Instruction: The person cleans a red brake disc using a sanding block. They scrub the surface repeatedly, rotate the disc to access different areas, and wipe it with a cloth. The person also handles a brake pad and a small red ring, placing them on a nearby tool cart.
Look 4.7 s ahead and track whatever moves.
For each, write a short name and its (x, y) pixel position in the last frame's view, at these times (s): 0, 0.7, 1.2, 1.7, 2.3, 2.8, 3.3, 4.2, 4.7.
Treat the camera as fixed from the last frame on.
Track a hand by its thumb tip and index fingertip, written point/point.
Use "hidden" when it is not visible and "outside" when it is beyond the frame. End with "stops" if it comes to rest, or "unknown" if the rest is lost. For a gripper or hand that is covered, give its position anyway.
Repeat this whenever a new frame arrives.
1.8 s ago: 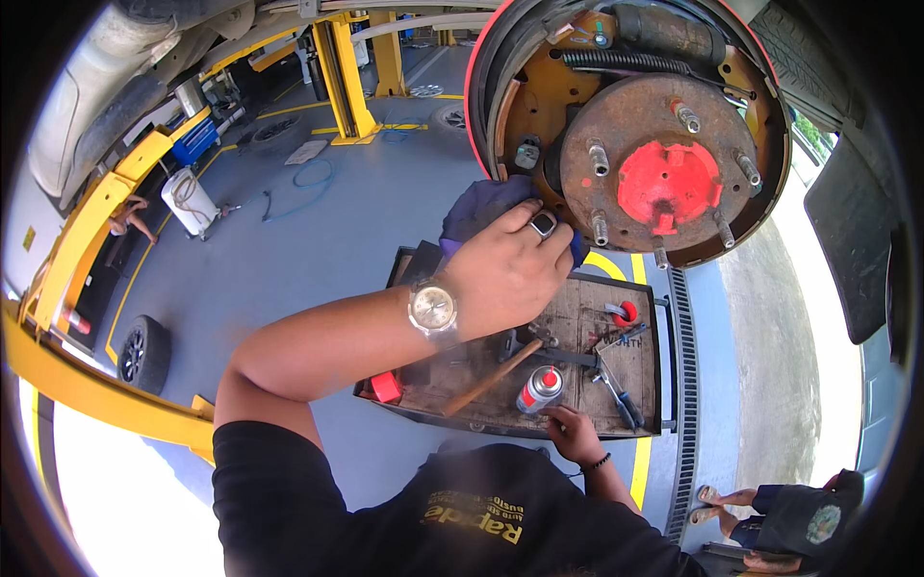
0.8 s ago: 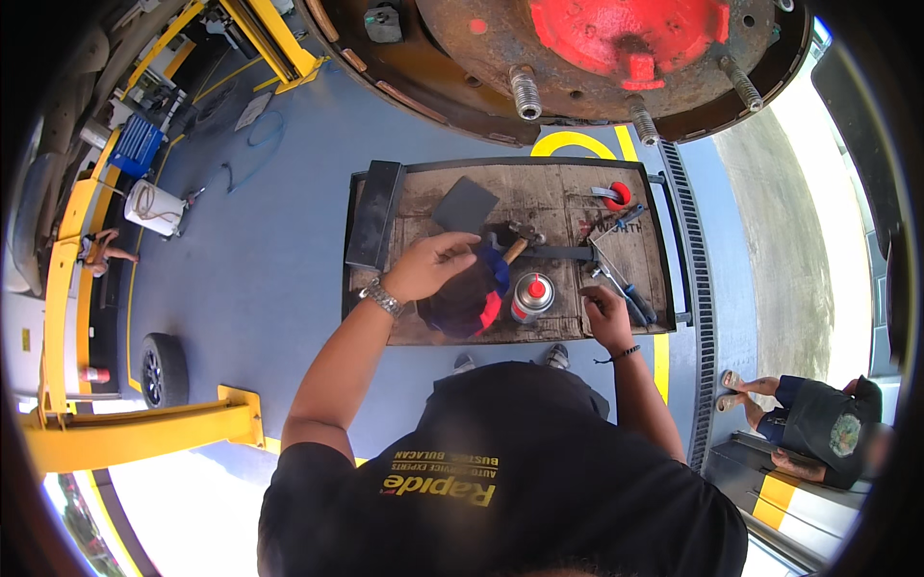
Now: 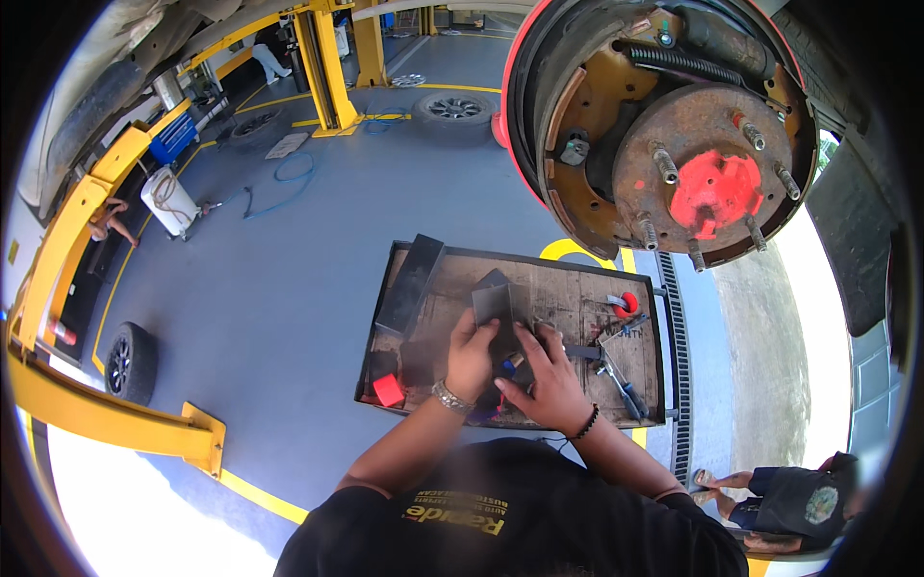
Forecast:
dark gray sandpaper sheet: (495, 316) (520, 141) (560, 70) (588, 54) (590, 82) (568, 116) (549, 147) (578, 245) (591, 262)
left hand: (490, 318)/(497, 300) (516, 170)/(490, 112) (595, 130)/(581, 49) (623, 196)/(597, 42) (632, 251)/(609, 63) (699, 214)/(684, 19) (610, 278)/(568, 127) (610, 359)/(552, 195) (602, 315)/(543, 202)
right hand: (504, 379)/(524, 322) (859, 251)/(874, 207) (803, 257)/(822, 138) (801, 269)/(837, 157) (818, 261)/(863, 166) (824, 265)/(876, 182) (830, 263)/(872, 178) unknown

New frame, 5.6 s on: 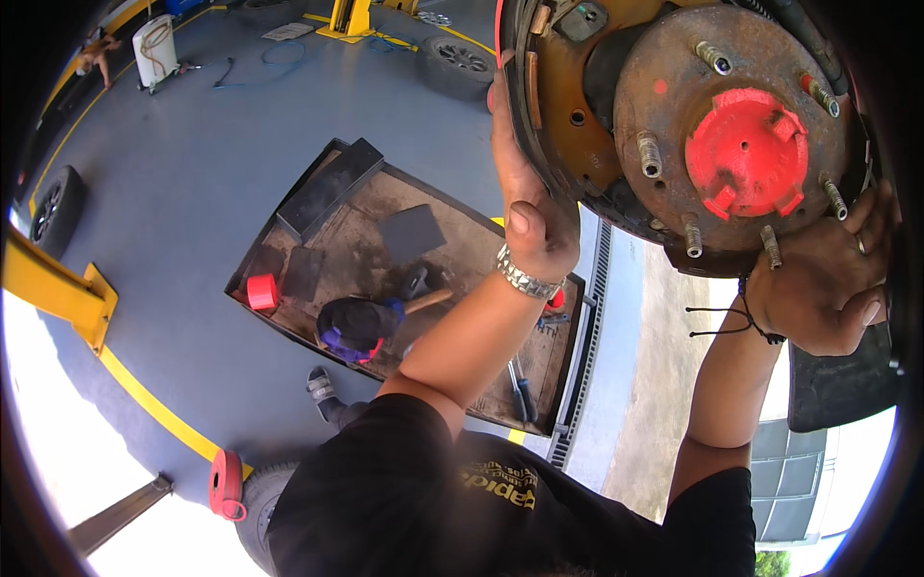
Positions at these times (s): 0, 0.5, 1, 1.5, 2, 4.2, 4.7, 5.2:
dark gray sandpaper sheet: (546, 170) (541, 153) (528, 134) outside outside hidden outside (557, 196)
left hand: (515, 221)/(506, 75) (494, 208)/(511, 60) (538, 238)/(519, 74) (562, 146)/outside (677, 124)/outside (743, 3)/(754, 10) outside (522, 181)/(512, 106)

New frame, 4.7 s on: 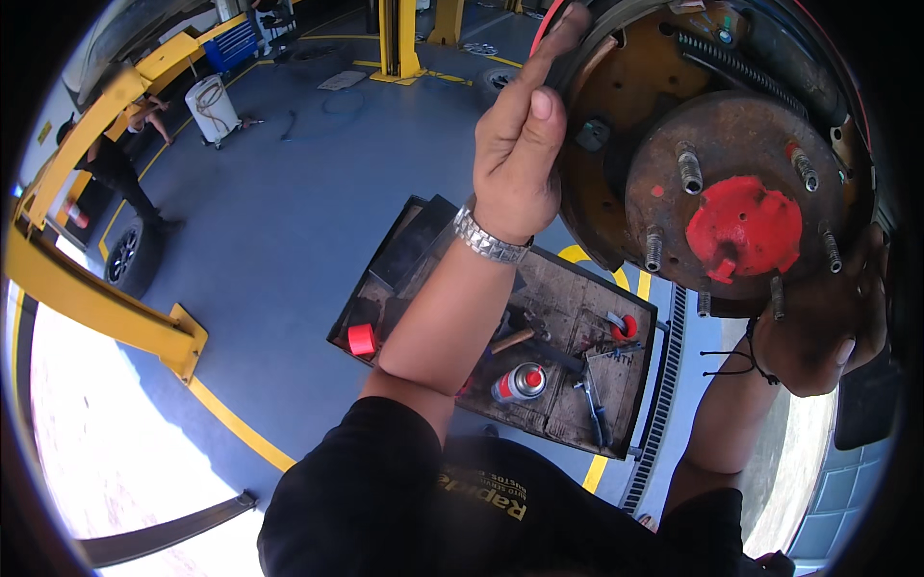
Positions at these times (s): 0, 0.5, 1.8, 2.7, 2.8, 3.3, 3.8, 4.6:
dark gray sandpaper sheet: (569, 65) (588, 266) (556, 208) (577, 210) (641, 90) (660, 47) (579, 340) (739, 312)
left hand: (545, 92)/(556, 23) (556, 261)/(543, 193) (586, 220)/(539, 156) (599, 223)/(585, 160) (638, 165)/(625, 82) (641, 110)/(633, 31) (568, 325)/(574, 319) (482, 169)/(503, 135)
right hand: (853, 340)/(884, 270) (823, 293)/(877, 268) (871, 344)/(892, 282) unknown

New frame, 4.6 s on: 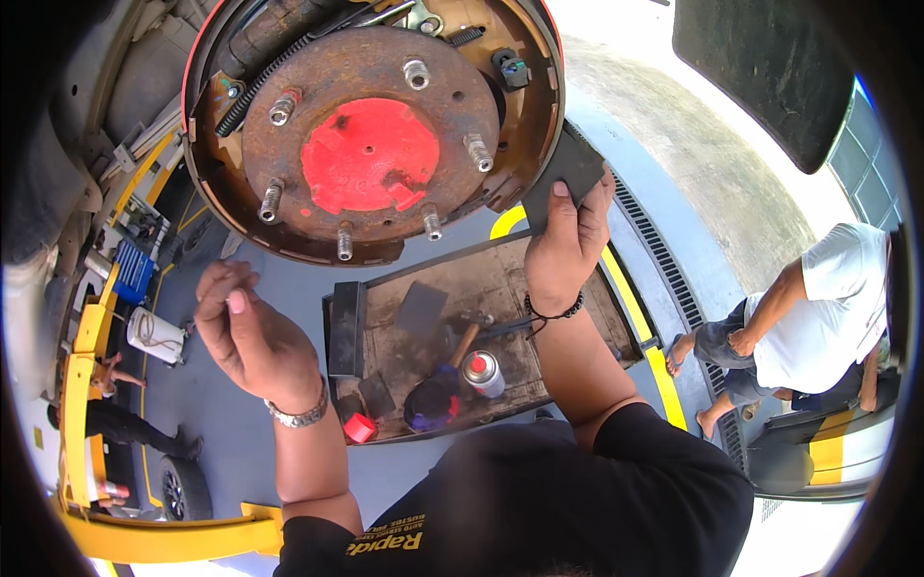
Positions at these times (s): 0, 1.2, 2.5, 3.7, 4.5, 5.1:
dark gray sandpaper sheet: (566, 176) (563, 134) (509, 216) (483, 12) (520, 30) hidden
left hand: (237, 301)/(232, 273) (206, 86)/(193, 64) (95, 141)/(117, 86) (73, 155)/(115, 100) (103, 151)/(141, 95) (86, 157)/(123, 100)
right hand: (556, 192)/(565, 158) (526, 170)/(573, 79) (519, 243)/(537, 155) (465, 117)/outside (521, 161)/(506, 7) (422, 124)/outside

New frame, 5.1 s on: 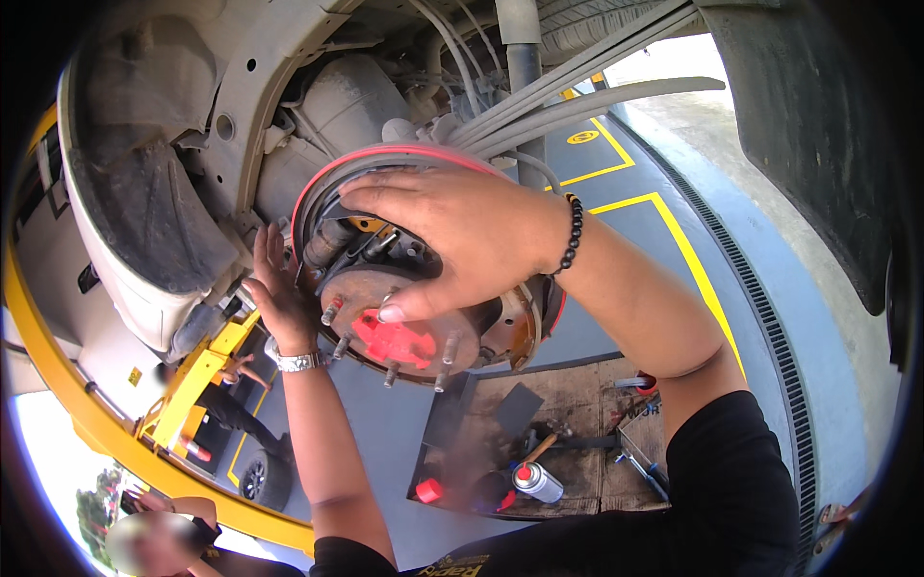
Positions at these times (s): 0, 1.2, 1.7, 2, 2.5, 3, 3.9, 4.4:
dark gray sandpaper sheet: hidden hidden (503, 251) (517, 262) (537, 278) (534, 373) (473, 265) (427, 187)
left hand: (238, 281)/(264, 227) (237, 275)/(256, 224) (241, 260)/(265, 217) (246, 235)/(277, 206) (248, 250)/(280, 206) (246, 253)/(277, 203) (247, 252)/(278, 206) (258, 243)/(289, 203)
right hand: (421, 319)/(374, 193) (394, 342)/(381, 207) (447, 352)/(505, 245) (328, 296)/(370, 230) (531, 343)/(536, 267) (577, 376)/(548, 312) (345, 254)/(441, 208) (370, 246)/(449, 193)

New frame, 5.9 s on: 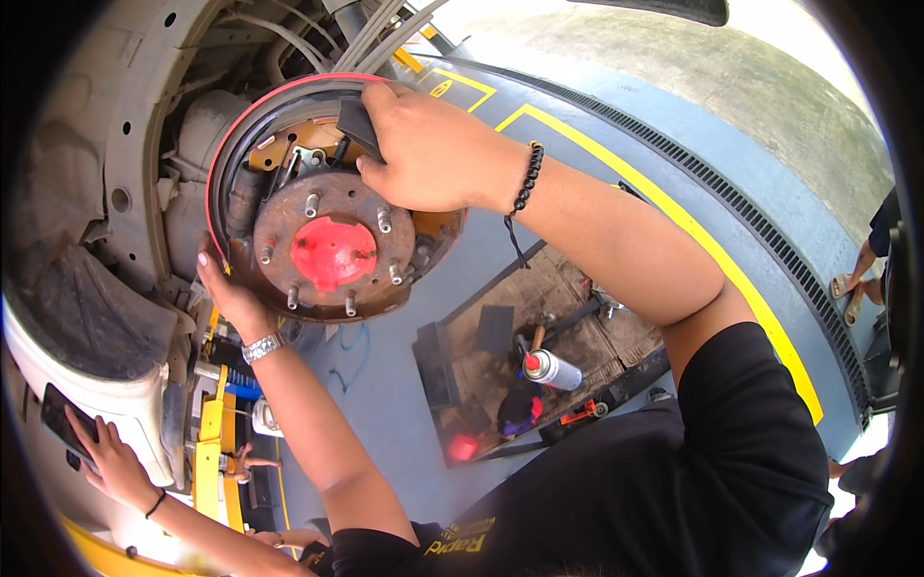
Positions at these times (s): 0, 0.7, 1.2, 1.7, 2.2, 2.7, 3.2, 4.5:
dark gray sandpaper sheet: (360, 127) (479, 199) (481, 210) (320, 119) (305, 120) (275, 124) hidden (604, 323)
left hand: (197, 257)/(208, 230) (191, 261)/(214, 228) (188, 259)/(210, 229) (189, 259)/(204, 232) (197, 253)/(206, 232) (197, 251)/(202, 232) (187, 255)/(200, 233) (270, 292)/(240, 283)
right hand: (363, 159)/(358, 103) (472, 198)/(467, 163) (469, 207)/(466, 178) (309, 138)/(317, 112) (306, 137)/(322, 105) (278, 152)/(309, 124) (325, 124)/(352, 108) (597, 327)/(591, 331)

